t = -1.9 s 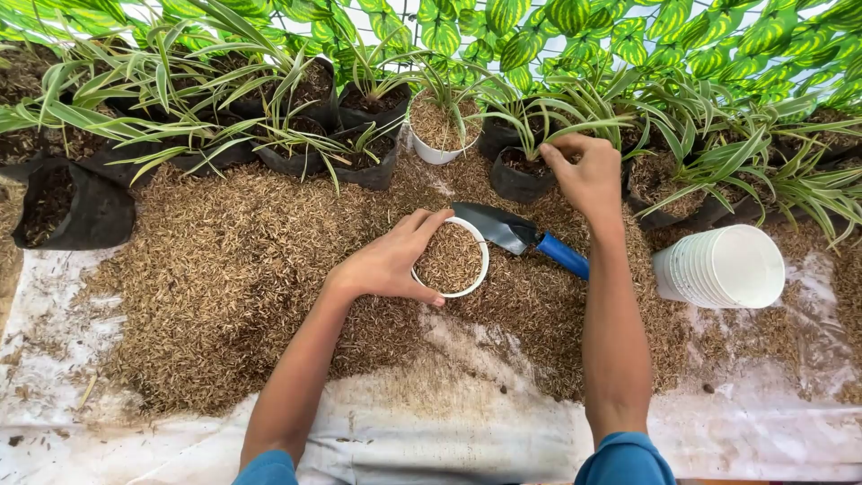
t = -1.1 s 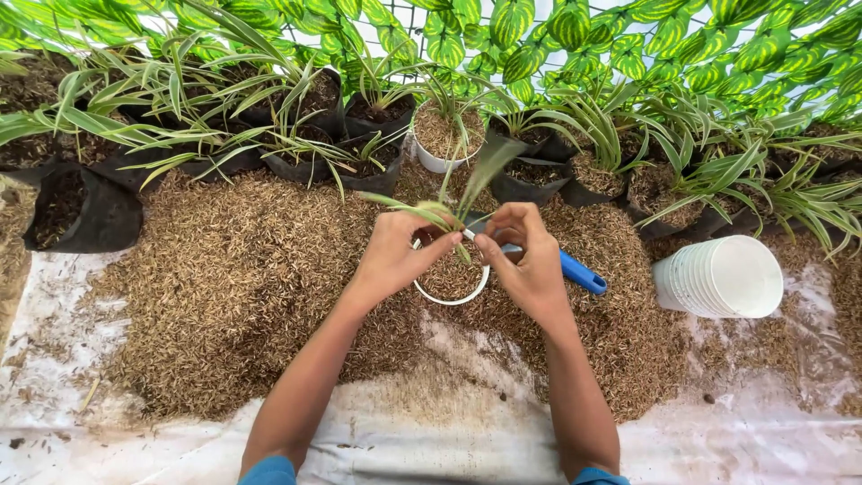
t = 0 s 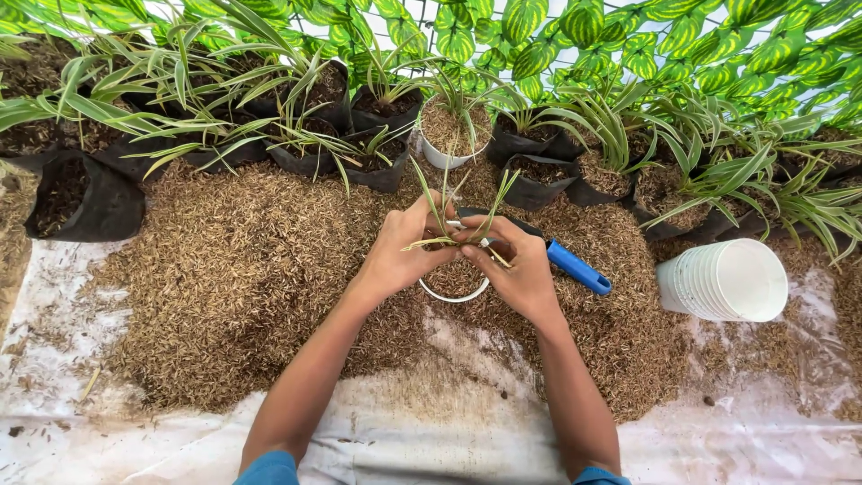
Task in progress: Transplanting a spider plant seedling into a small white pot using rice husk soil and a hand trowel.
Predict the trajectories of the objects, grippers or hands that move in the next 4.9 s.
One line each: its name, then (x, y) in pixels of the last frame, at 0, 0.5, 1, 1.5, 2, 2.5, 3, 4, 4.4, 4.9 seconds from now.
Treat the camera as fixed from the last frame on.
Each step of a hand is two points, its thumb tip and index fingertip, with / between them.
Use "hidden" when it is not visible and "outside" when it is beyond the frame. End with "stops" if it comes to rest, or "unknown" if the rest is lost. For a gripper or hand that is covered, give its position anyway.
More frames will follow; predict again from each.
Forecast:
left hand: (459, 253)/(455, 218) (445, 245)/(453, 231) (448, 248)/(450, 246) (448, 259)/(451, 254) (447, 245)/(445, 248) (445, 250)/(437, 249) (447, 258)/(447, 250) (446, 260)/(447, 246) (440, 264)/(449, 242) (448, 280)/(448, 250)
right hand: (462, 249)/(459, 220) (483, 261)/(456, 262) (483, 261)/(461, 270) (505, 256)/(486, 276) (492, 258)/(461, 265) (481, 267)/(460, 265) (496, 262)/(477, 271) (467, 272)/(467, 241) (466, 265)/(466, 251) (471, 261)/(468, 252)

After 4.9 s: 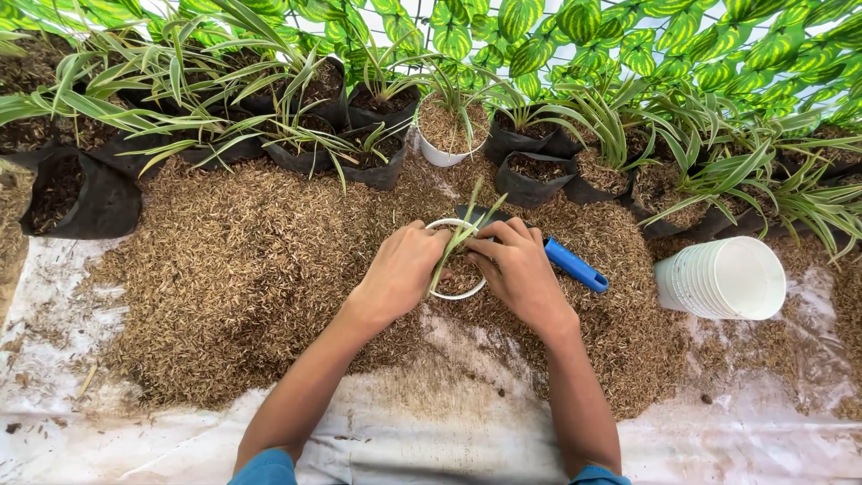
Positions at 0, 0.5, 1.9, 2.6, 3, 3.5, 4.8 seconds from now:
hand trowel with blue handle: (539, 241) (539, 241) (559, 236) (583, 239) (573, 235) (553, 235) (485, 189)
left hand: (445, 278)/(445, 248) (435, 262)/(435, 251) (459, 258)/(461, 250) (440, 257)/(447, 254) stops
right hand: (468, 259)/(466, 250) (472, 266)/(465, 255) (566, 246)/(579, 234) (601, 247)/(603, 245) (586, 235)/(598, 229) (566, 234)/(580, 227) (468, 219)/(490, 209)

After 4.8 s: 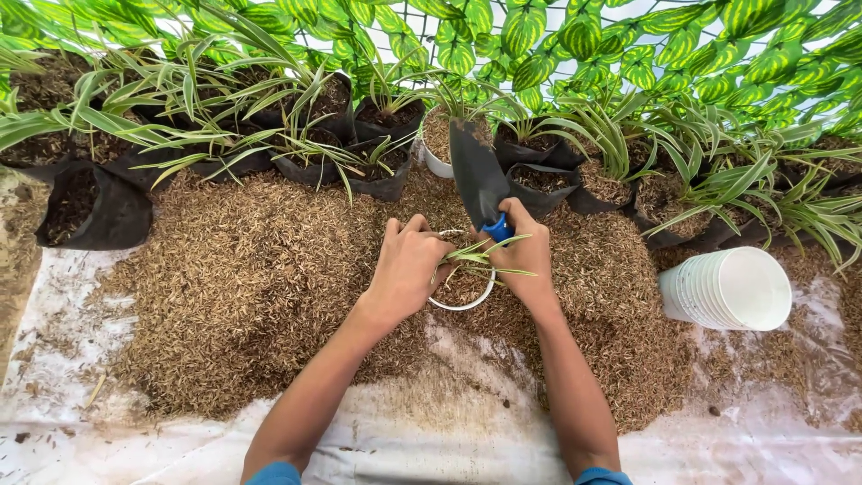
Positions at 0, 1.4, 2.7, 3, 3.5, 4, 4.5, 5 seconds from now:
hand trowel with blue handle: (488, 199) (565, 244) (542, 300) (526, 317) (540, 309) (602, 282) (532, 233) (542, 216)
left hand: (445, 268)/(447, 267) (447, 268)/(450, 260) (438, 275)/(457, 249) (437, 267)/(457, 250) (447, 283)/(450, 257) (451, 288)/(458, 247) (439, 326)/(464, 221) (432, 315)/(480, 239)
right hand: (472, 229)/(493, 219) (571, 244)/(572, 235) (557, 299)/(552, 285) (544, 318)/(546, 302) (557, 313)/(556, 301) (619, 288)/(618, 279) (535, 239)/(536, 228) (556, 222)/(553, 209)

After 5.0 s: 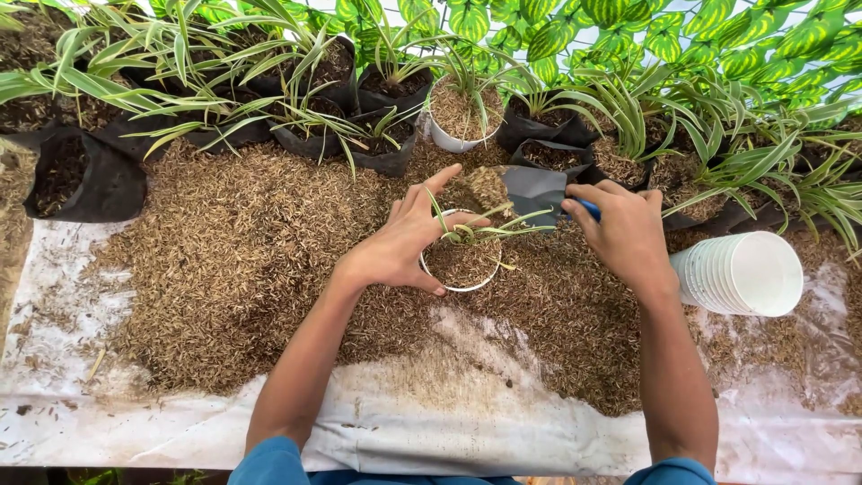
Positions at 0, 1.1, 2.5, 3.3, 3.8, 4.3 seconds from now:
hand trowel with blue handle: (552, 198) (589, 223) (532, 217) (527, 199) (529, 213) (554, 227)
left hand: (436, 299)/(489, 221) (440, 301)/(475, 197) (438, 304)/(457, 188) (430, 305)/(468, 200) (449, 315)/(466, 205) (442, 308)/(465, 186)
right hand: (567, 205)/(564, 191) (596, 229)/(606, 215) (549, 219)/(549, 207) (538, 224)/(544, 205) (534, 224)/(543, 217) (570, 240)/(579, 232)

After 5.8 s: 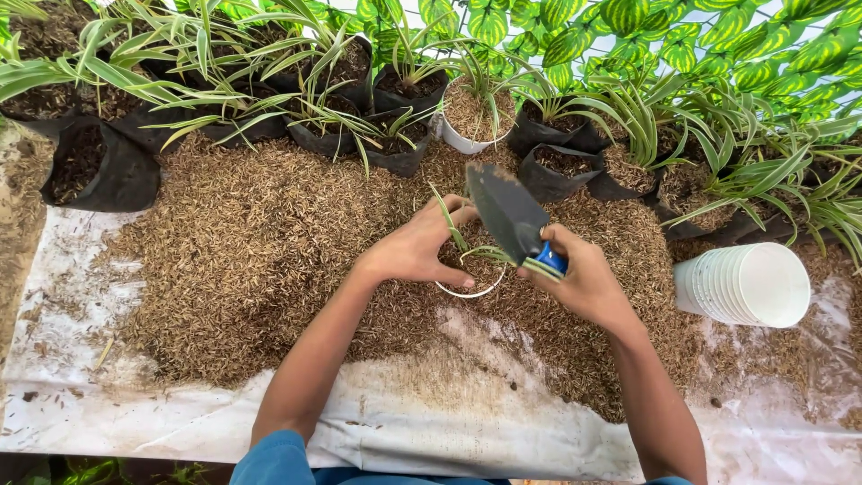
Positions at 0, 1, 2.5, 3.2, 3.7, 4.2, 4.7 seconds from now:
hand trowel with blue handle: (520, 232) (552, 204) (573, 265) (561, 274) (562, 283) (562, 261) (593, 236)
left hand: (470, 295)/(482, 216) (480, 264)/(485, 255) (484, 260)/(482, 250) (484, 260)/(481, 251) (466, 301)/(497, 228) (442, 300)/(497, 211) (440, 314)/(484, 199)
right hand: (526, 280)/(532, 249) (559, 218)/(573, 207) (587, 264)/(582, 263) (575, 277)/(581, 264) (575, 286)/(580, 268) (577, 265)/(580, 251) (609, 245)/(613, 238)

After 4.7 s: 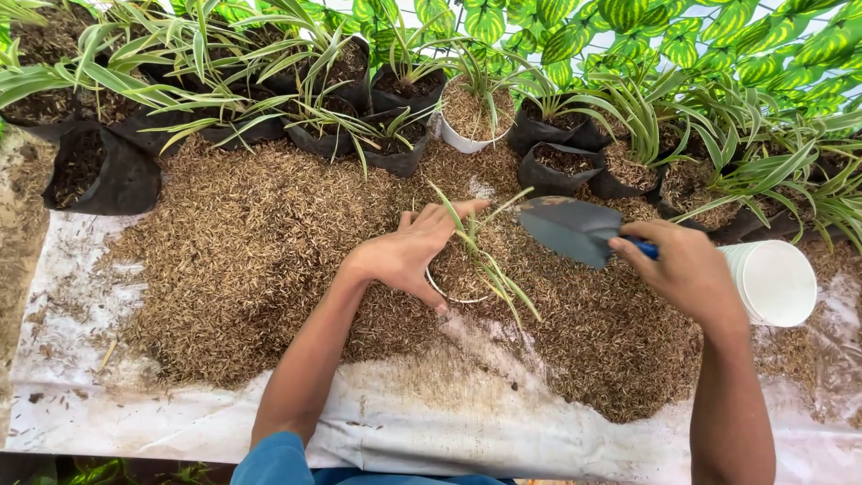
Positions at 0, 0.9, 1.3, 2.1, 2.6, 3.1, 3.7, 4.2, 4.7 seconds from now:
hand trowel with blue handle: (595, 234) (566, 221) (550, 221) (592, 249) (554, 272) (550, 268) (552, 274) (609, 234) (558, 230)
left hand: (440, 313)/(484, 198) (442, 307)/(477, 185) (441, 307)/(469, 183) (493, 296)/(505, 240) (487, 256)/(488, 247) (485, 255)/(483, 241) (488, 268)/(480, 243) (446, 322)/(491, 217) (443, 317)/(482, 221)
right hand: (611, 244)/(616, 236) (576, 223)/(581, 219) (560, 223)/(572, 215) (605, 249)/(609, 236) (567, 274)/(566, 260) (562, 268)/(567, 258) (566, 275)/(570, 262) (611, 237)/(627, 231) (565, 235)/(572, 228)

